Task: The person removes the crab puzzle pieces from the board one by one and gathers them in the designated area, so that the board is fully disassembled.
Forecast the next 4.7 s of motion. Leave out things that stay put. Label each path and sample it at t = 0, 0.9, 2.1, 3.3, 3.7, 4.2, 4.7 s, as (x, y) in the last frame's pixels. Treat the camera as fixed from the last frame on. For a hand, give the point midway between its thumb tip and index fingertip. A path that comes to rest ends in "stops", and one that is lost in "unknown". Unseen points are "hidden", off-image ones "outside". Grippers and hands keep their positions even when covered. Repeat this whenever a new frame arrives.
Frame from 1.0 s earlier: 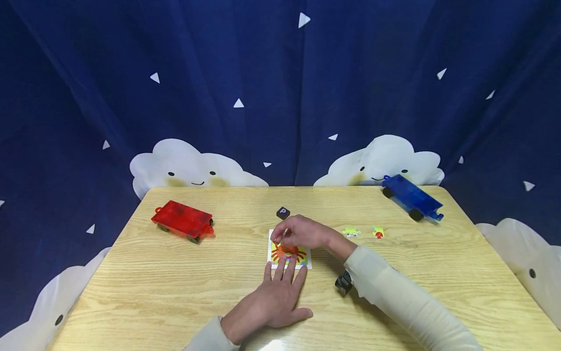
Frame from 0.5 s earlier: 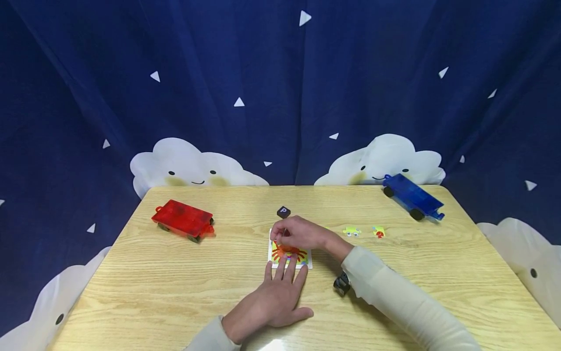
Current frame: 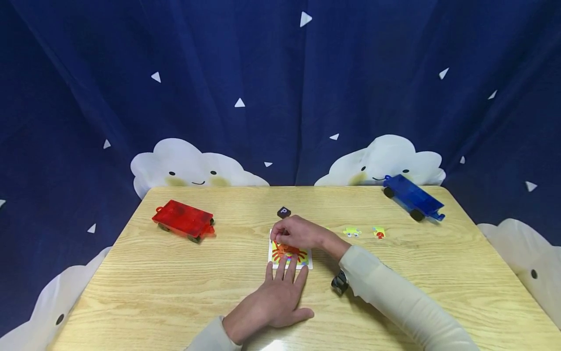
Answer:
yellow puzzle piece with red and orange crab arm: (279, 248) (319, 244) (329, 252) (329, 257) stops
right hand: (277, 240) (317, 237) (327, 245) (326, 240) (309, 237) (295, 240) (296, 242)

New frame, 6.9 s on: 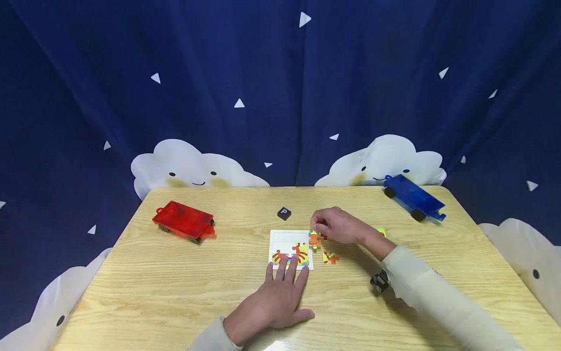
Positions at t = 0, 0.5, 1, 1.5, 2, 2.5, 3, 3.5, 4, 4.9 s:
orange crab body puzzle piece: (315, 241) (348, 246) (357, 251) stops
right hand: (315, 228) (347, 233) (357, 239) (357, 239) (351, 238) (315, 243) (303, 245) (305, 246) (302, 242) (302, 240)

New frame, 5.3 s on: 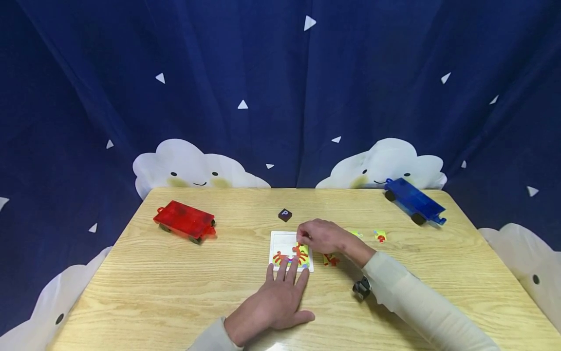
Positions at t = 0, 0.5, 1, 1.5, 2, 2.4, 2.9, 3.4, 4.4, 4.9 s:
yellow puzzle piece with orange tab: (302, 250) (322, 247) (367, 249) (381, 253) stops
right hand: (303, 241) (323, 238) (367, 240) (380, 246) (381, 246) (381, 243) (349, 237) (299, 240) (282, 250) (281, 250)

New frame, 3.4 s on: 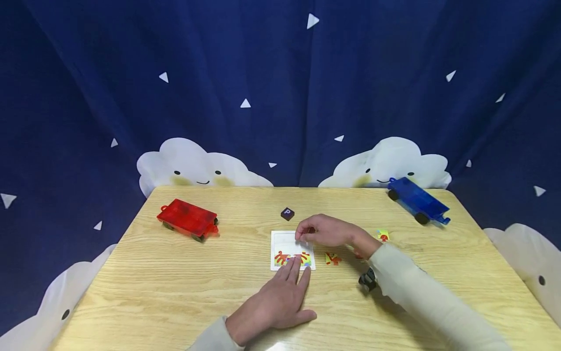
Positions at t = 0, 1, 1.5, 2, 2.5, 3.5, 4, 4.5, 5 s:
puzzle piece with red and yellow crab legs: (280, 258) (281, 259) (281, 258) (295, 245) (330, 258) (335, 280) stops
right hand: (301, 239) (284, 249) (283, 248) (297, 235) (330, 248) (337, 270) (336, 268) (323, 251) (300, 255)

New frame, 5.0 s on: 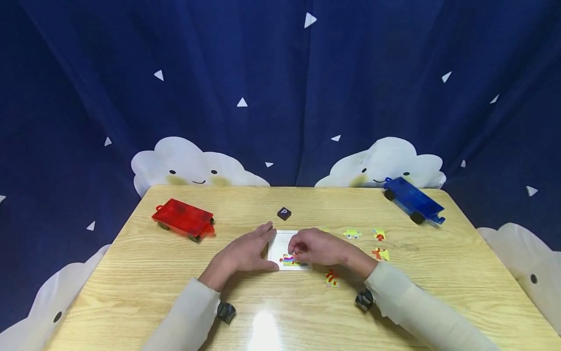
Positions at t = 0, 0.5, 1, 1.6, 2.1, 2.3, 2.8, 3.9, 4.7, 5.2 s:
rainbow striped puzzle piece: (288, 260) (288, 259) (289, 260) (288, 260) (288, 259) (289, 260) (296, 256) (364, 278) stops
right hand: (296, 255) (296, 259) (296, 259) (296, 258) (294, 257) (291, 255) (298, 247) (363, 271) (362, 262) (334, 251)

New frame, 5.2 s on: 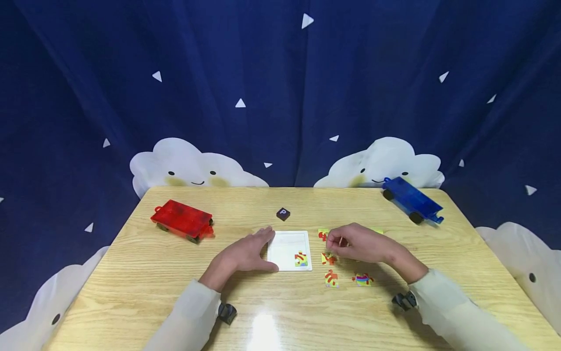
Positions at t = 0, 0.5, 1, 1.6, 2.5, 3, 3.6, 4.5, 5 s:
crab legs puzzle piece with blue corner: (301, 259) (301, 259) (299, 259) (300, 259) (300, 259) (301, 258) (335, 255) (387, 278) (386, 279)
right hand: (333, 251) (308, 252) (304, 255) (304, 257) (302, 254) (302, 248) (336, 244) (382, 266) (382, 267)

